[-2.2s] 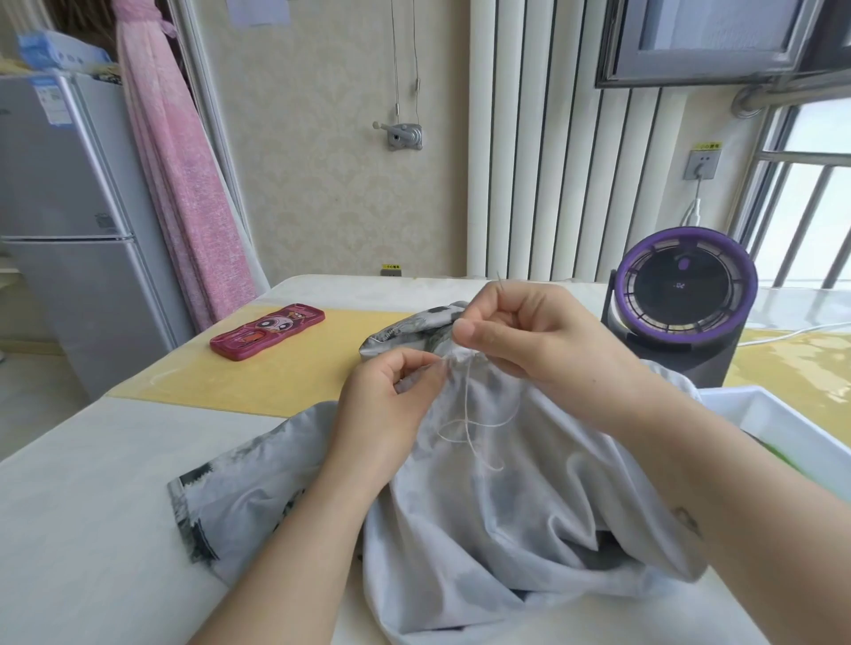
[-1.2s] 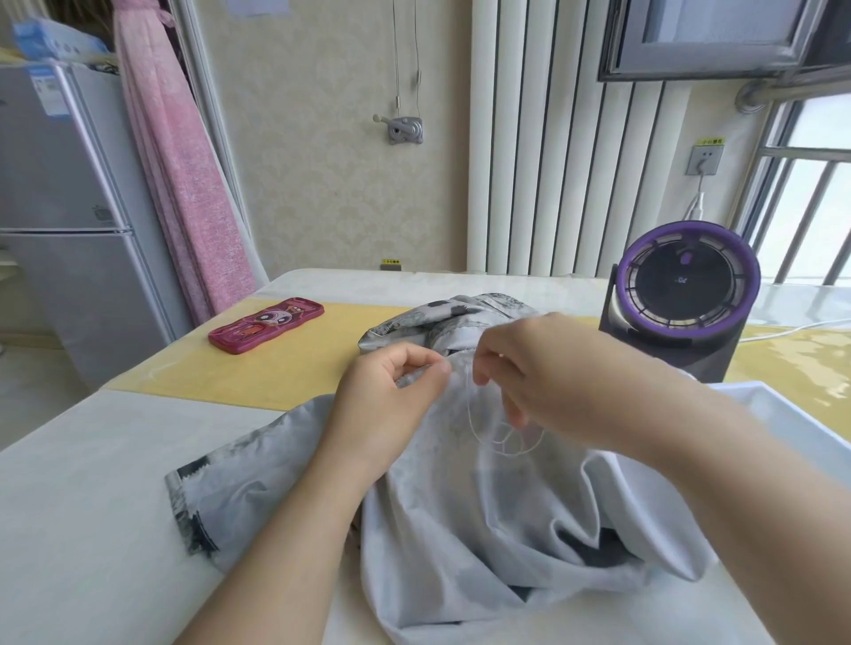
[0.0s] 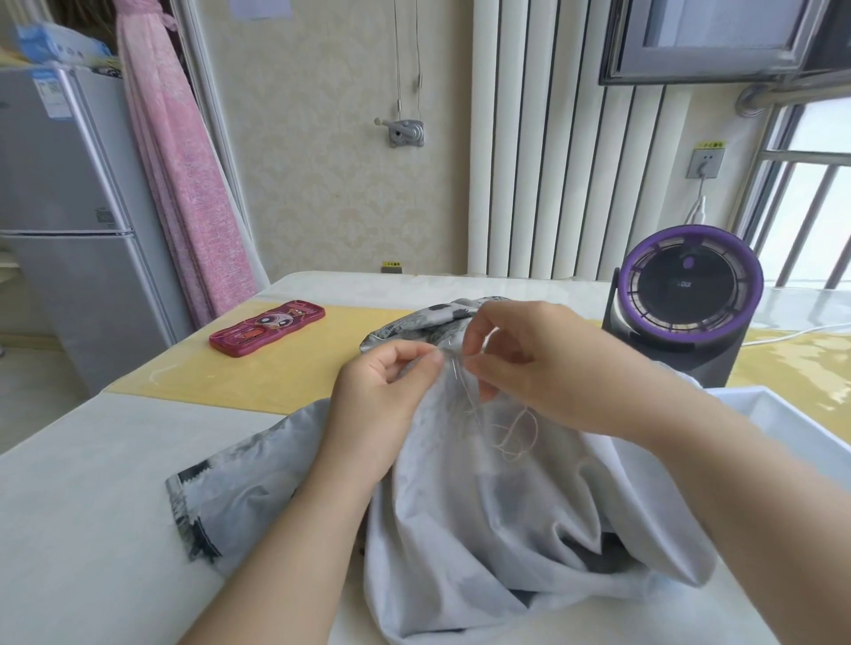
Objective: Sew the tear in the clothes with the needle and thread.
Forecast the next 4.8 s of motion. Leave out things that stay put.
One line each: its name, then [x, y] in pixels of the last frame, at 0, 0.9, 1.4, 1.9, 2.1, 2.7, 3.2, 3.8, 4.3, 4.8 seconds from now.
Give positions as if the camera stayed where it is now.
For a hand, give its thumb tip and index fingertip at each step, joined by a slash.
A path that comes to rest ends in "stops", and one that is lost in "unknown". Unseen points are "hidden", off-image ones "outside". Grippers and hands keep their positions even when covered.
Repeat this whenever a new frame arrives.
sewing needle with white thread: [457, 367] [448, 382] [439, 363] [473, 334] [488, 308] [531, 278] [549, 266] [509, 326] [491, 355] [486, 357]
left hand: [443, 354]/[447, 352] [435, 353]/[440, 357] [434, 348]/[440, 353] [460, 352]/[468, 353] [460, 356]/[470, 359] [463, 358]/[459, 359] [449, 356]/[454, 360] [463, 371]/[467, 375] stops
right hand: [466, 353]/[465, 363] [454, 419]/[432, 397] [444, 366]/[432, 367] [462, 334]/[502, 378] [476, 303]/[475, 317] [533, 275]/[532, 288] [540, 267]/[533, 284] [507, 323]/[511, 325] [501, 336]/[473, 344] [500, 347]/[476, 359]

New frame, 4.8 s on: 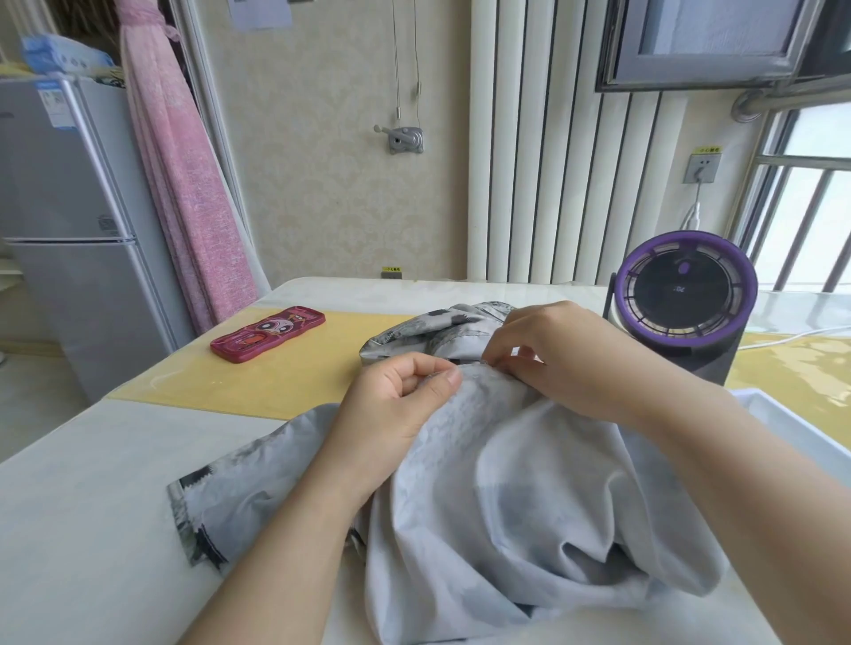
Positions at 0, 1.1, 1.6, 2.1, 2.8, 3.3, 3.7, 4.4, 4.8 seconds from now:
sewing needle with white thread: [484, 362] [456, 368] [539, 206] [457, 376] [527, 261] [506, 329] [516, 334] [473, 380] [471, 385]
left hand: [459, 373]/[464, 376] [458, 365]/[468, 359] [444, 366]/[451, 369] [448, 366]/[454, 364] [437, 366]/[441, 369] [453, 365]/[459, 365] [455, 375]/[459, 377] [446, 377]/[451, 379] [447, 376]/[452, 378]
right hand: [498, 352]/[474, 364] [457, 374]/[451, 371] [514, 234]/[523, 230] [451, 379]/[466, 389] [501, 301]/[509, 302] [485, 356]/[480, 338] [504, 362]/[520, 367] [484, 353]/[478, 378] [485, 362]/[479, 387]

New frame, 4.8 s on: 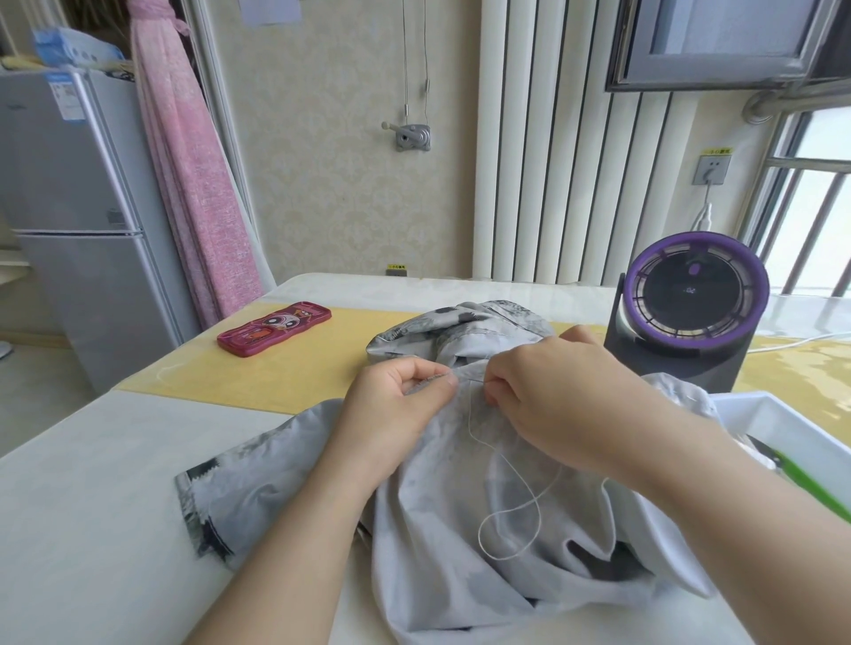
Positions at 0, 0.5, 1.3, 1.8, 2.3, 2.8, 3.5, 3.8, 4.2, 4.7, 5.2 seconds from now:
sewing needle with white thread: [479, 383] [475, 384] [453, 375] [446, 349] [459, 347] [473, 334] [553, 267] [508, 311] [593, 258] [496, 313] [493, 342]
left hand: [454, 374]/[459, 375] [459, 374]/[465, 374] [444, 360]/[451, 360] [445, 359]/[450, 361] [453, 357]/[459, 358] [473, 362]/[488, 352] [475, 369]/[485, 372] [466, 364]/[471, 366] [463, 364]/[469, 366] [466, 360]/[467, 365] [467, 380]/[475, 376]
right hand: [493, 360]/[487, 385] [493, 361]/[485, 384] [462, 411]/[439, 399] [467, 398]/[459, 400] [543, 309]/[508, 315] [474, 386]/[464, 363] [547, 242]/[537, 265] [512, 314]/[519, 352] [585, 261]/[591, 271] [496, 304]/[502, 347] [509, 339]/[489, 353]

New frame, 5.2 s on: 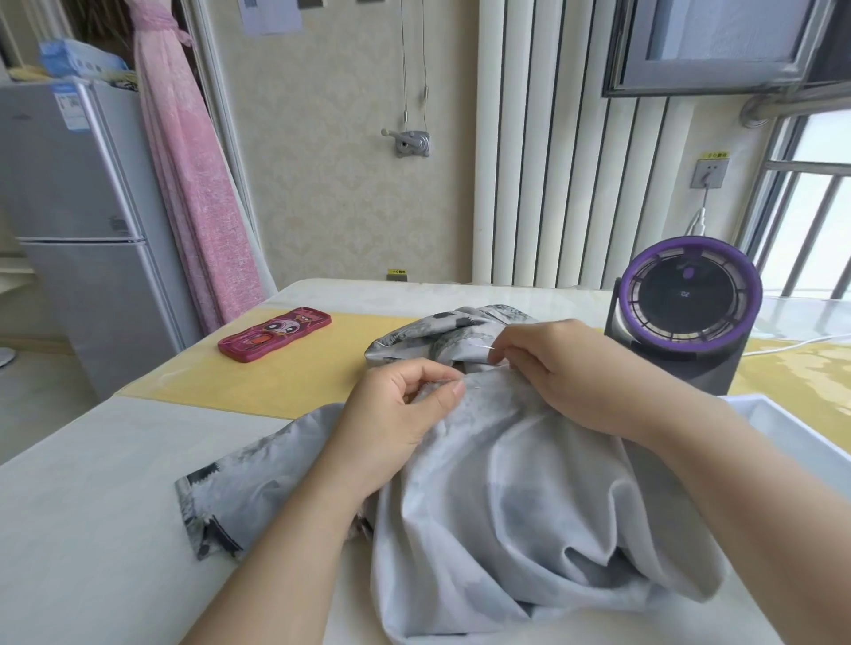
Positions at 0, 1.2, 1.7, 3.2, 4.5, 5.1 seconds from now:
sewing needle with white thread: [489, 347] [475, 365] [466, 364] [516, 237] [501, 323] [526, 313]
left hand: [464, 384]/[470, 381] [462, 387]/[465, 381] [461, 393]/[465, 383] [429, 372]/[433, 372] [446, 368]/[454, 365] [449, 371]/[460, 358]
right hand: [505, 343]/[485, 357] [501, 350]/[465, 357] [487, 363]/[455, 366] [511, 277]/[499, 279] [483, 345]/[478, 327] [507, 344]/[529, 353]

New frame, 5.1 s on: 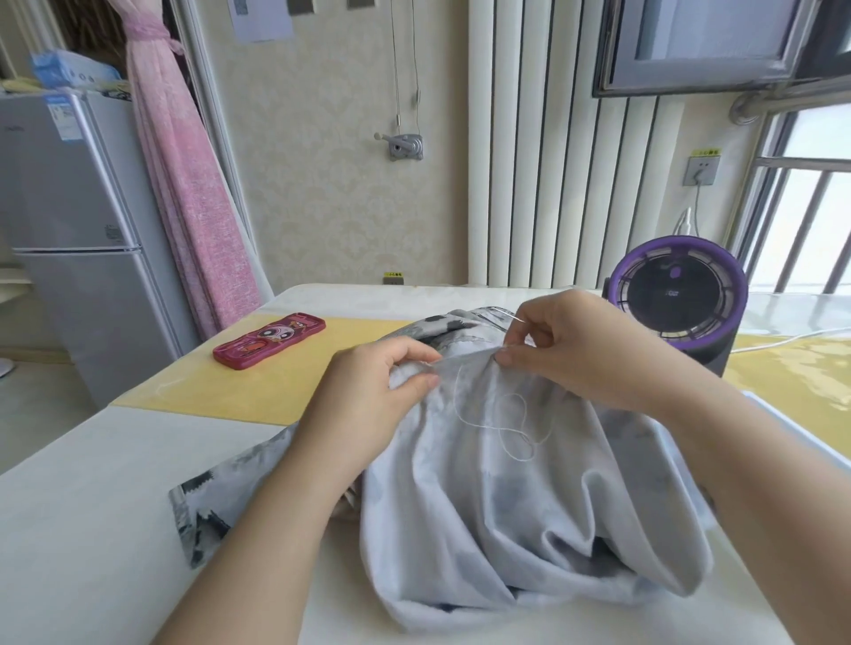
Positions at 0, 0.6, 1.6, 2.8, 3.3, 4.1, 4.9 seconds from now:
sewing needle with white thread: [512, 317] [537, 344] [530, 335] [475, 381] [476, 383] [456, 365] [480, 327]
left hand: [438, 375]/[448, 362] [460, 386]/[465, 382] [470, 382]/[472, 377] [454, 372]/[460, 377] [454, 369]/[459, 376] [434, 347]/[439, 349] [470, 363]/[475, 370]
right hand: [494, 348]/[515, 356] [521, 354]/[531, 359] [510, 364]/[534, 367] [487, 369]/[484, 396] [486, 369]/[490, 392] [472, 351]/[471, 364] [466, 328]/[466, 346]

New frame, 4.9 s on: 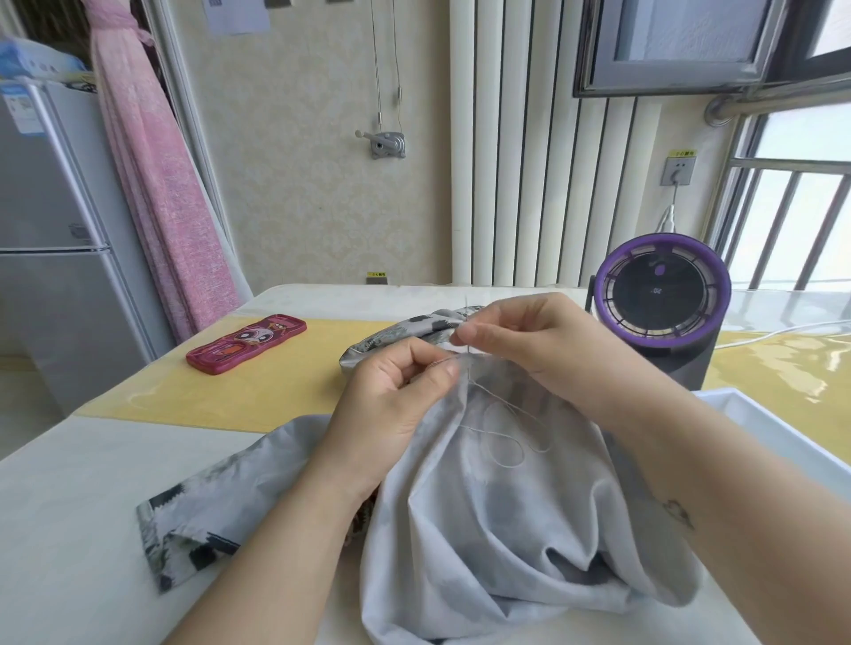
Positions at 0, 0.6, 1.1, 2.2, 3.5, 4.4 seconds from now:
sewing needle with white thread: [467, 327] [518, 281] [494, 292] [476, 370] [468, 370] [448, 352]
left hand: [457, 364]/[462, 372] [443, 358]/[446, 366] [440, 355]/[446, 362] [455, 384]/[456, 381] [451, 388]/[458, 386] [446, 371]/[446, 375]
right hand: [452, 328]/[453, 347] [517, 284]/[519, 302] [494, 275]/[492, 302] [489, 360]/[466, 369] [485, 364]/[463, 373] [451, 342]/[457, 351]

